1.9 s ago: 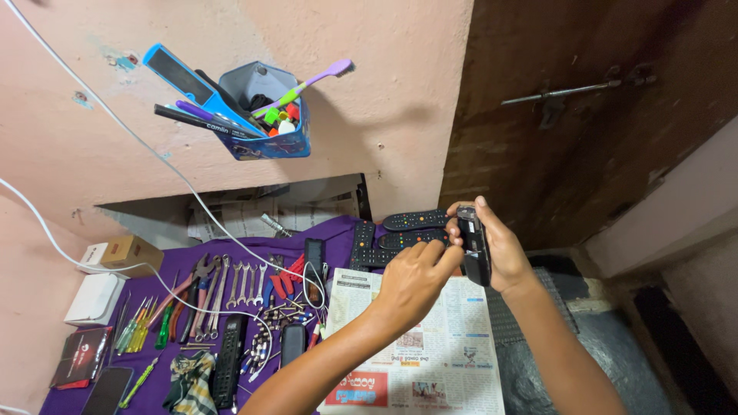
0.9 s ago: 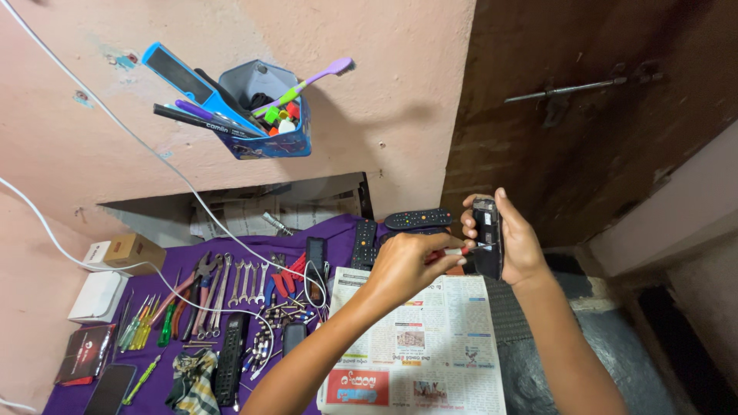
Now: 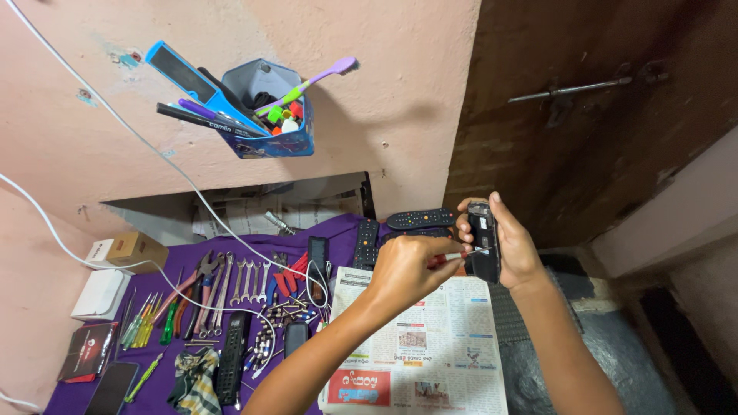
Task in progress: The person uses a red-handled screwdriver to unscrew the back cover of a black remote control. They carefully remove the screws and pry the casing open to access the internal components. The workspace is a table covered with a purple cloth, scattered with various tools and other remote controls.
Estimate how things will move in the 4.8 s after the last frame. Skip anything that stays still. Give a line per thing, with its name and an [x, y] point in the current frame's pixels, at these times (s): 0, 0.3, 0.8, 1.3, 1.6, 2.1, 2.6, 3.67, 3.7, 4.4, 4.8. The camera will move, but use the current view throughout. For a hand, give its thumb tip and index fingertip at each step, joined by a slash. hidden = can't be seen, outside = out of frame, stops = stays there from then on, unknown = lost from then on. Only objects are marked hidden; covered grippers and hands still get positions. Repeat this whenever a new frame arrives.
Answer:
red and white screwdriver: [447, 257] [463, 254] [468, 254] [454, 262] [453, 263] [451, 258] [465, 259] hidden hidden hidden [458, 261]
left hand: [461, 262]/[463, 249] [455, 261]/[461, 252] [456, 267]/[465, 251] [463, 267]/[464, 252] [463, 267]/[465, 253] [462, 258]/[457, 256] [467, 266]/[459, 259] [449, 260]/[451, 248] [449, 261]/[451, 249] [459, 268]/[451, 259] [462, 268]/[451, 260]

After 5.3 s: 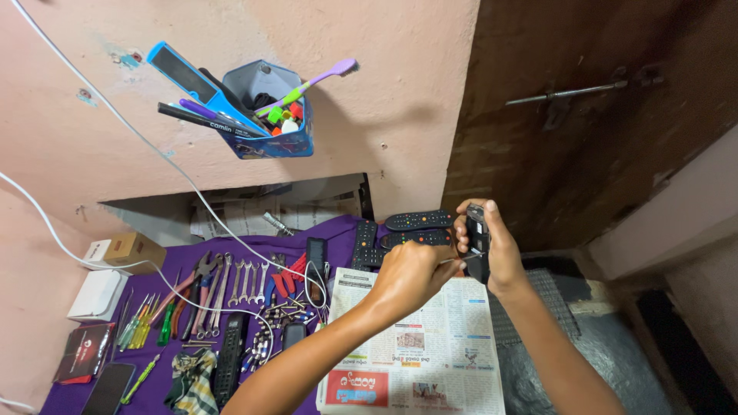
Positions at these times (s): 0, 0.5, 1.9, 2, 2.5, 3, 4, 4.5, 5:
black handset with open back: [477, 243] [485, 236] [491, 234] [497, 234] [493, 233] [490, 235] [473, 240] [473, 240] [493, 235]
red and white screwdriver: [450, 262] [450, 260] [462, 258] [468, 252] [465, 248] [474, 238] [461, 223] [454, 222] [454, 226]
left hand: [462, 265]/[453, 263] [453, 275]/[447, 250] [454, 265]/[462, 248] [455, 262]/[465, 251] [471, 257]/[468, 237] [480, 242]/[483, 230] [453, 217]/[449, 211] [446, 213]/[431, 218] [443, 224]/[441, 210]
right hand: [492, 202]/[462, 212] [502, 197]/[472, 202] [526, 193]/[484, 199] [532, 190]/[489, 197] [534, 191]/[488, 196] [525, 195]/[483, 200] [505, 206]/[470, 209] [507, 203]/[470, 208] [533, 201]/[494, 202]

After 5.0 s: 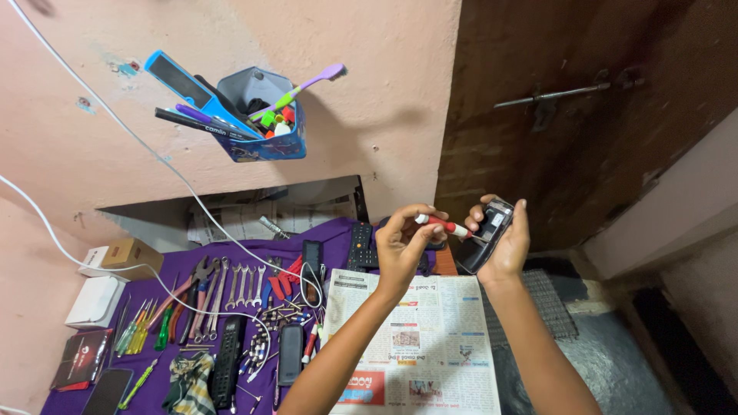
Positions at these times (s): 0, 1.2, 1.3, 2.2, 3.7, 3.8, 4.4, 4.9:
black handset with open back: [485, 235] [500, 229] [503, 227] [503, 228] [493, 232] stops
red and white screwdriver: [446, 226] [436, 226] [440, 232] [463, 248] [458, 240] [459, 240] [451, 232] [454, 230]
left hand: [436, 225]/[433, 211] [425, 227]/[413, 211] [434, 234]/[421, 219] [471, 257]/[453, 242] [466, 248]/[436, 235] [467, 246]/[438, 236] [456, 235]/[428, 227] [451, 230]/[427, 231]
right hand: [524, 200]/[486, 202] [547, 195]/[506, 193] [552, 194]/[509, 192] [549, 197]/[503, 195] [537, 198]/[494, 198] stops

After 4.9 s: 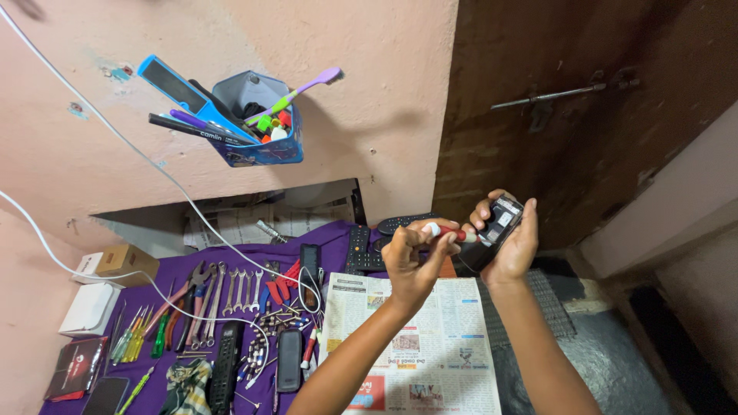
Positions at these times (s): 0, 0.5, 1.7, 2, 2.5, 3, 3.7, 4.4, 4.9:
red and white screwdriver: [452, 233] [445, 229] [451, 236] [452, 231] [459, 235] [450, 233] [445, 245] [437, 241] [445, 251]
left hand: [449, 232]/[425, 234] [441, 226]/[426, 207] [453, 230]/[429, 238] [455, 228]/[441, 212] [450, 235]/[448, 227] [451, 229]/[427, 245] [458, 235]/[422, 247] [434, 225]/[419, 240] [458, 249]/[431, 250]

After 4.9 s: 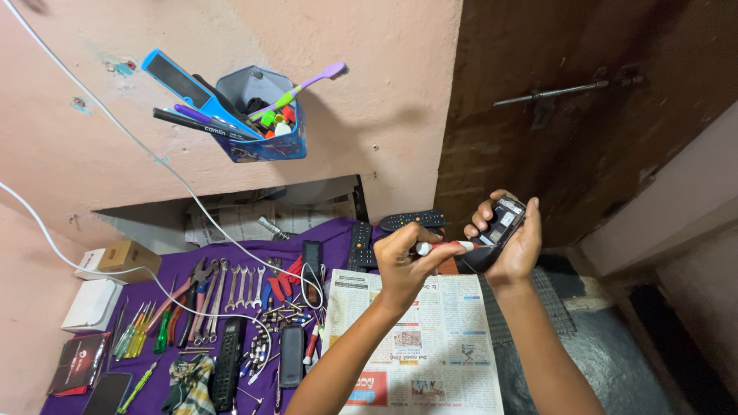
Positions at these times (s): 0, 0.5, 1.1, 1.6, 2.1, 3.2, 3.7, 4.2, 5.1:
black handset with open back: [495, 233] [494, 233] [500, 234] [498, 235] [498, 235] [499, 235] [497, 236] [492, 237] [479, 244]
red and white screwdriver: [447, 248] [448, 245] [454, 236] [452, 234] [450, 236] [452, 233] [449, 234] [443, 236] [434, 241]
left hand: [461, 246]/[433, 247] [459, 241]/[434, 244] [443, 235]/[442, 202] [440, 233]/[421, 232] [443, 232]/[426, 224] [440, 226]/[428, 214] [434, 232]/[432, 224] [433, 231]/[417, 212] [423, 233]/[419, 225]
right hand: [536, 199]/[496, 199] [536, 200]/[497, 199] [543, 200]/[504, 199] [542, 202]/[502, 199] [539, 201]/[500, 200] [541, 201]/[501, 201] [539, 202]/[500, 201] [532, 203]/[492, 203] [516, 207]/[478, 208]

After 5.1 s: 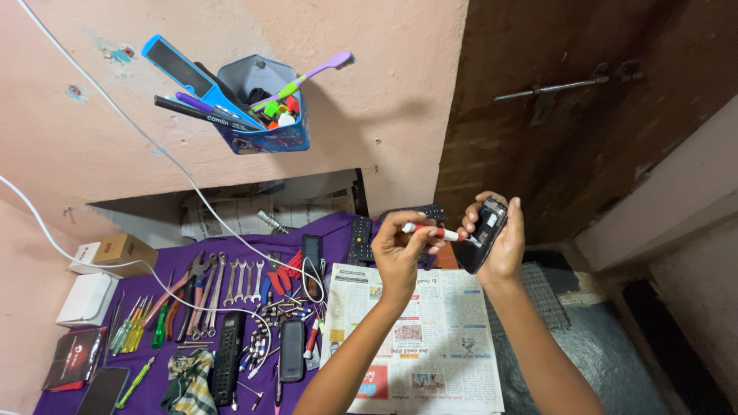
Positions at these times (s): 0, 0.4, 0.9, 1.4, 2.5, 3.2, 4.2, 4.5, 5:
black handset with open back: [481, 235] [463, 259] [439, 283] [438, 293] [446, 286] [453, 281] [454, 280] [454, 283] [455, 289]
red and white screwdriver: [437, 232] [420, 253] [396, 280] [395, 285] [408, 283] [414, 276] [416, 269] [415, 275] [395, 282]
left hand: [426, 224]/[422, 216] [408, 253]/[407, 230] [396, 271]/[379, 278] [385, 284]/[384, 267] [402, 277]/[394, 279] [412, 268]/[401, 276] [408, 267]/[402, 255] [413, 265]/[402, 272] [392, 271]/[389, 273]
right hand: [518, 198]/[481, 200] [489, 222]/[459, 227] [464, 254]/[438, 257] [462, 265]/[439, 268] [469, 256]/[446, 260] [475, 251]/[451, 256] [477, 250]/[452, 254] [477, 252]/[453, 256] [470, 257]/[454, 262]

